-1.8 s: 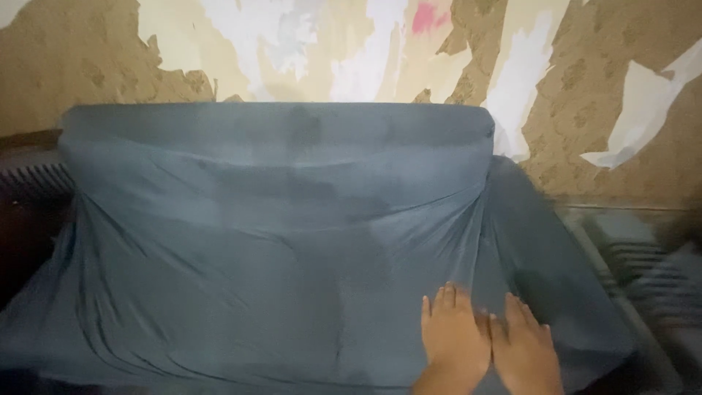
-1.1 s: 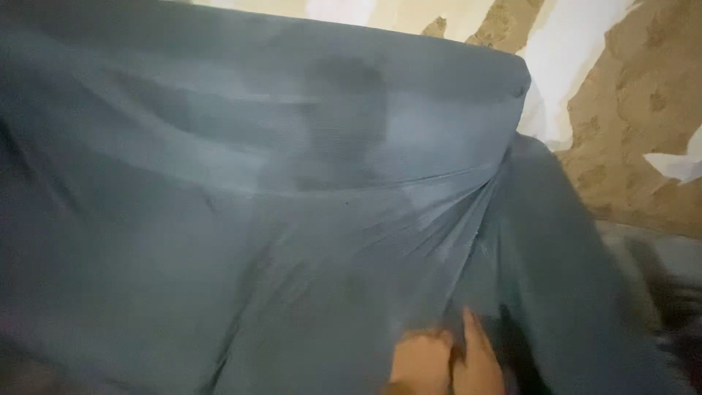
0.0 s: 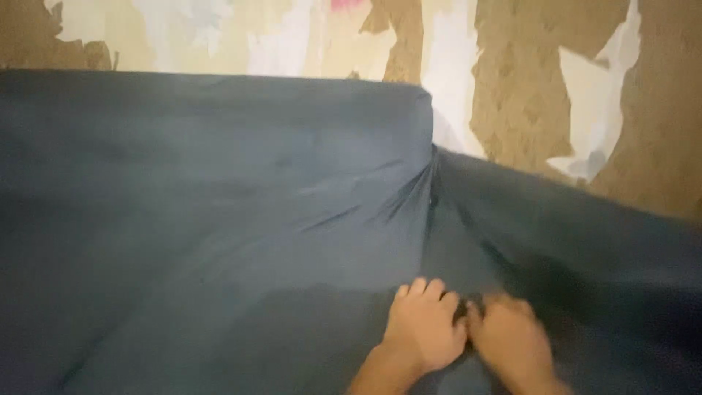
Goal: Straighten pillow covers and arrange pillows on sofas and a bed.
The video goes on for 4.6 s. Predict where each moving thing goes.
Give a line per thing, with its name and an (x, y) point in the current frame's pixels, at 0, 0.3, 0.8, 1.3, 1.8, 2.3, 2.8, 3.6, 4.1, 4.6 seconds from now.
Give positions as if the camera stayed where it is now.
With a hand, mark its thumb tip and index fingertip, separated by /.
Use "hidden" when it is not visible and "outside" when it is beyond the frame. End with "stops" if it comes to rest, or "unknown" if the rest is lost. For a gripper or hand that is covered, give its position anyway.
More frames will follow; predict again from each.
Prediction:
blue-grey fabric sofa cover: (252, 236) (282, 240) (312, 227) (308, 222) (310, 245) (332, 271) (333, 279) (382, 280) (372, 299) (353, 327)
left hand: (463, 320)/(454, 304) (484, 366)/(471, 332) (484, 383)/(471, 356) (465, 366)/(453, 360) outside/(480, 392) outside outside outside outside outside
right hand: (472, 308)/(490, 316) (481, 328)/(489, 317) (495, 351)/(488, 339) (484, 362)/(474, 343) outside/(506, 374) outside outside outside outside outside

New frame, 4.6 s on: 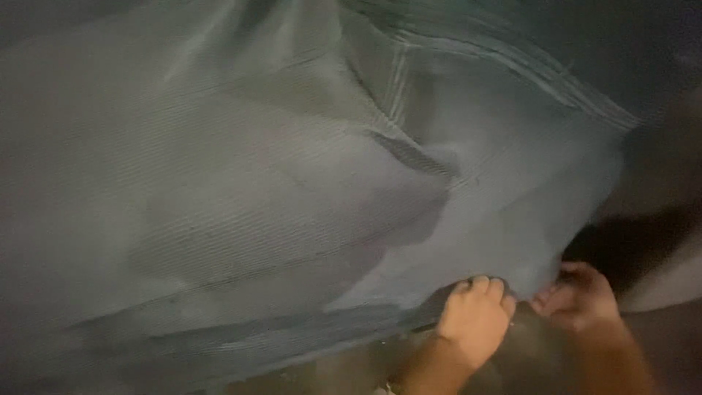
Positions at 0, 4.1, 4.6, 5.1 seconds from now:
blue-grey fabric sofa cover: (285, 176) hidden (55, 125) (91, 99)

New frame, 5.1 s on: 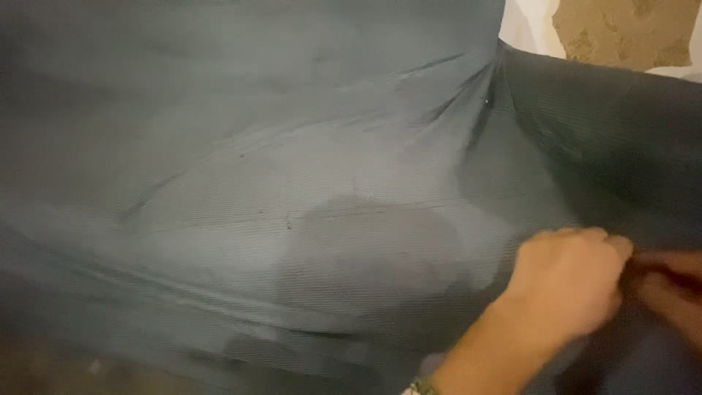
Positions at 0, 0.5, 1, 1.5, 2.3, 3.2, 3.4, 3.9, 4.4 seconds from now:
blue-grey fabric sofa cover: (307, 181) (311, 187) (324, 189) (309, 203) (290, 227) (286, 223) (280, 221) (261, 208) (256, 213)
left hand: (609, 281)/(609, 269) (599, 295)/(588, 284) (573, 317)/(581, 250) (528, 310)/(531, 233) (436, 372)/(451, 355) (409, 391)/(418, 378) (380, 386)/(392, 371) (383, 366)/(380, 360) outside
right hand: (662, 285)/(646, 251) (614, 306)/(606, 300) (584, 289)/(595, 262) (522, 297)/(539, 236) (485, 379)/(470, 337) outside/(430, 370) outside/(406, 365) (402, 392)/(405, 353) outside/(394, 370)

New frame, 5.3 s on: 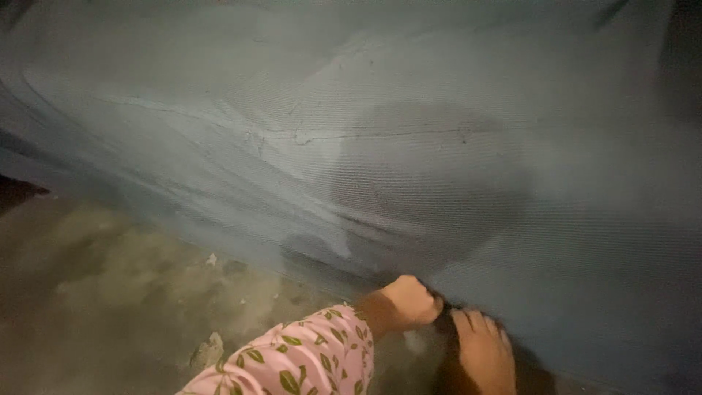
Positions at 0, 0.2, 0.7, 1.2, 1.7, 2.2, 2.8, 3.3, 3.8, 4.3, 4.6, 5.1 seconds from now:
blue-grey fabric sofa cover: (356, 126) (352, 124) (347, 137) (357, 147) (375, 152) (382, 166) (378, 165) (364, 108) (324, 93) (320, 111) (293, 116) (299, 122)
left hand: (423, 316)/(425, 306) (424, 315)/(422, 313) (422, 314)/(417, 314) (441, 341)/(440, 336) (451, 340)/(449, 340) (497, 353)/(499, 344) (500, 368)/(508, 355) (418, 310)/(436, 297) (365, 264)/(370, 255) (366, 274)/(365, 257) (355, 278)/(359, 269) (353, 286)/(359, 278)
right hand: (463, 330)/(455, 310) (462, 328)/(456, 313) (448, 311)/(449, 317) (474, 317)/(471, 323) (510, 355)/(499, 352) (527, 354)/(523, 354) (518, 356)/(513, 364) (433, 328)/(444, 308) (430, 303)/(411, 251) (399, 287)/(394, 251) (393, 284)/(391, 266) (384, 294)/(383, 290)

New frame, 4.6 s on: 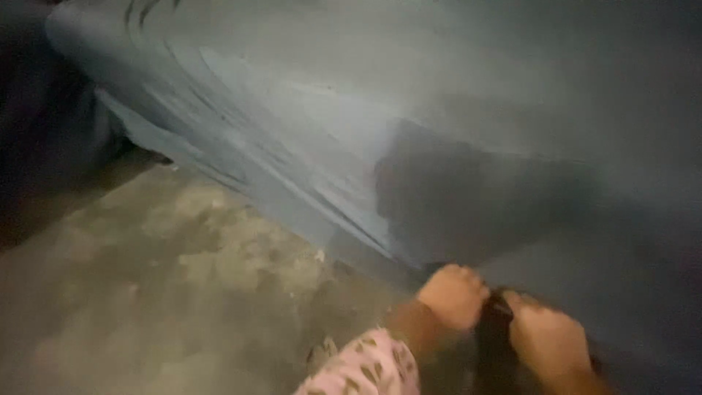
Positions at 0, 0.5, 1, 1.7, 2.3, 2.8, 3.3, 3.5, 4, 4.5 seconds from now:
blue-grey fabric sofa cover: (422, 121) (422, 127) (435, 133) (417, 137) (411, 138) (418, 142) (415, 121) (398, 113) (365, 111) (367, 113)
left hand: (474, 307)/(475, 296) (470, 315)/(470, 305) (472, 304)/(472, 297) (451, 283)/(456, 273) (458, 308)/(454, 304) (456, 323)/(455, 320) (434, 324)/(459, 296) (428, 293)/(442, 273) (405, 284)/(415, 270) (416, 313)/(413, 303)
right hand: (519, 321)/(512, 299) (502, 328)/(497, 323) (507, 333)/(508, 318) (505, 292)/(505, 287) (483, 318)/(483, 310) (484, 328)/(482, 321) (502, 327)/(503, 325) (464, 306)/(461, 297) (442, 293)/(433, 270) (441, 318)/(427, 302)

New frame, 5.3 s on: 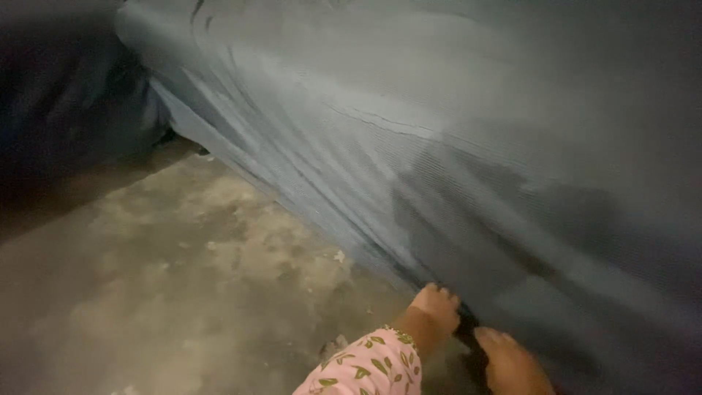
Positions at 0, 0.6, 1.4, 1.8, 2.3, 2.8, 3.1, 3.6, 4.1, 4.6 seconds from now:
blue-grey fabric sofa cover: (450, 137) (459, 154) (463, 179) (462, 174) (517, 129) (535, 91) (533, 71) (523, 75) (572, 51) (629, 29)
left hand: (442, 333)/(445, 321) (476, 346)/(494, 325) (506, 357)/(515, 328) (498, 371)/(508, 354) (502, 332)/(511, 320) (485, 283)/(497, 262) (509, 225)/(520, 196) (505, 233)/(510, 211) (545, 125)/(542, 114) outside
right hand: (499, 357)/(480, 331) (519, 363)/(516, 332) outside/(545, 375) outside/(540, 372) outside/(522, 390) (513, 305)/(512, 279) (557, 262)/(560, 217) (548, 226)/(546, 214) (674, 146)/(681, 139) outside

